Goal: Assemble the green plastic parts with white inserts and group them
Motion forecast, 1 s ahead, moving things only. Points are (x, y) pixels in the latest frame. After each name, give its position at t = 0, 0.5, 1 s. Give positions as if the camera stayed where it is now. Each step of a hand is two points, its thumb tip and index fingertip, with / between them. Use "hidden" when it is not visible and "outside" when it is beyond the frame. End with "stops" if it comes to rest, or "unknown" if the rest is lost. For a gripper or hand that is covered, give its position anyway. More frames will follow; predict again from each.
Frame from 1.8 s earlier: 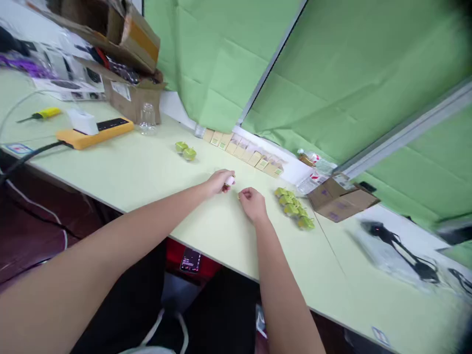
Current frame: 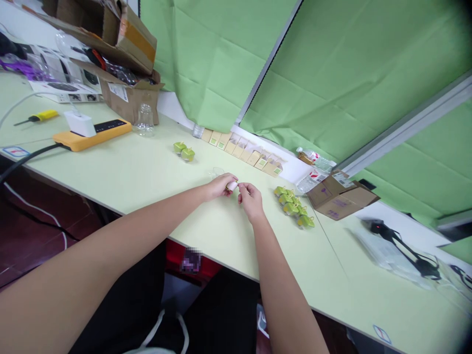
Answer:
left hand: (235, 182)/(238, 180) (237, 186)/(240, 183) (235, 188)/(239, 192)
right hand: (240, 185)/(237, 187) (231, 190)/(237, 187) (232, 193)/(237, 188)

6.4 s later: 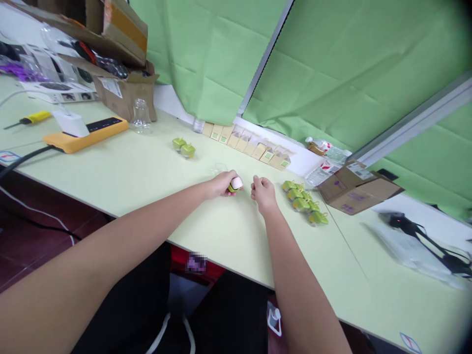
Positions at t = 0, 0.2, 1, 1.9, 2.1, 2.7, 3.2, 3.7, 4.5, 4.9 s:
small white insert: (237, 183) (235, 182) (240, 182) (242, 180) (245, 179) stops
left hand: (238, 177)/(241, 183) (237, 176)/(240, 181) (240, 177)/(243, 182) (243, 170)/(241, 180) (241, 168)/(240, 179) (242, 170)/(241, 180) (242, 172)/(242, 181) (242, 172)/(242, 181) (242, 173)/(242, 182) (241, 167)/(240, 179)

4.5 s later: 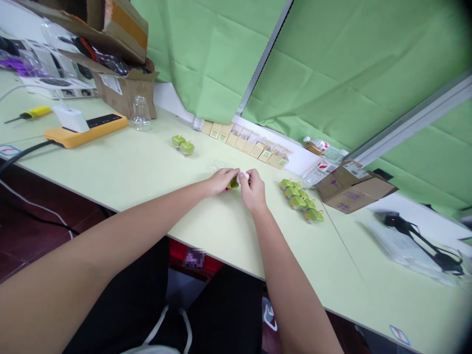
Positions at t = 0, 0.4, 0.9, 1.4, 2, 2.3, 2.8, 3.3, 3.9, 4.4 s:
small white insert: (246, 176) (246, 178) (243, 190) stops
left hand: (241, 170)/(240, 180) (239, 165)/(238, 176) (241, 174)/(237, 178) (236, 164)/(237, 177) (236, 165)/(237, 177) (237, 166)/(236, 177) (239, 169)/(238, 178) (240, 169)/(238, 179) (239, 174)/(239, 172) (234, 178)/(236, 173)
right hand: (241, 174)/(244, 179) (248, 172)/(246, 179) (242, 178)/(247, 184) (253, 176)/(248, 167) (242, 171)/(246, 172) (235, 174)/(236, 174) (234, 181)/(229, 183) (233, 184)/(228, 187) (241, 178)/(239, 175) (236, 179)/(234, 176)

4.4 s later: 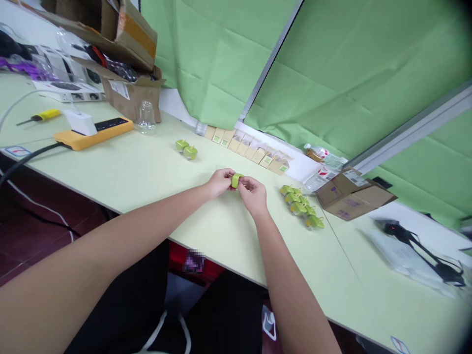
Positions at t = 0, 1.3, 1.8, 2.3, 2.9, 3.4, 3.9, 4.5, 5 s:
green plastic cup-shaped part: (236, 180) (247, 176) (247, 176) (247, 177) (247, 179) (245, 177) (241, 179) stops
left hand: (235, 183)/(238, 178) (250, 181)/(244, 179) (252, 181)/(243, 179) (251, 181)/(243, 179) (248, 182)/(244, 181) (242, 178)/(246, 177) (237, 181)/(244, 180) stops
right hand: (238, 184)/(236, 181) (248, 180)/(247, 179) (247, 179)/(247, 178) (246, 178)/(244, 178) (247, 180)/(246, 178) (247, 178)/(246, 177) (244, 182)/(239, 180) stops

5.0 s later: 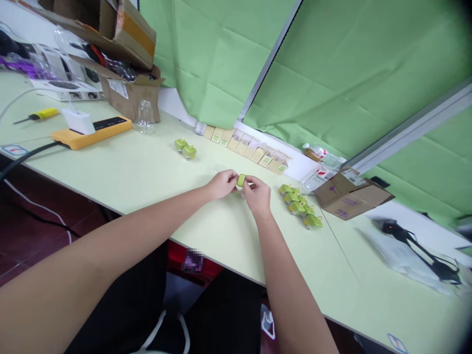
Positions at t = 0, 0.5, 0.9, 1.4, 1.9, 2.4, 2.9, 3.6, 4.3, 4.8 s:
small white insert: (243, 194) (243, 194) (243, 194) (243, 194) (243, 194) (243, 194) (243, 194) (251, 179) (244, 178) (243, 174)
left hand: (238, 181)/(239, 182) (237, 178)/(240, 180) (238, 176)/(238, 178) (239, 175)/(239, 178) (236, 178)/(236, 180) (245, 176)/(244, 178) (241, 172)/(237, 172) (240, 168)/(236, 171) stops
right hand: (245, 182)/(241, 179) (245, 179)/(241, 177) (243, 179)/(240, 176) (248, 175)/(253, 171) (241, 178)/(242, 178) (245, 178)/(247, 177) (260, 177)/(256, 179) (253, 177)/(253, 176) (242, 178)/(247, 176) (239, 179)/(245, 173)

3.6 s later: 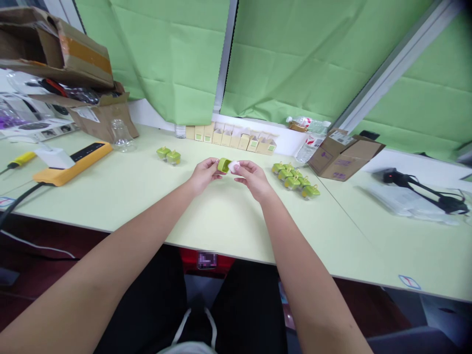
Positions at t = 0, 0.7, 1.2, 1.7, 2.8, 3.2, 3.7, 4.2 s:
small white insert: (235, 167) (228, 168) (225, 166) (226, 166) (224, 166) (224, 165) (222, 163) (220, 162)
left hand: (222, 161)/(220, 164) (222, 160)/(220, 165) (219, 160)/(219, 165) (223, 162)/(221, 166) (220, 159)/(223, 162) (220, 158)/(222, 162) (218, 157)/(224, 159) (214, 153)/(221, 157)
right hand: (236, 166)/(237, 164) (226, 169)/(232, 165) (222, 171)/(227, 164) (225, 173)/(226, 163) (225, 172)/(223, 163) (225, 172)/(224, 161) (224, 169)/(224, 156) (226, 168)/(237, 153)

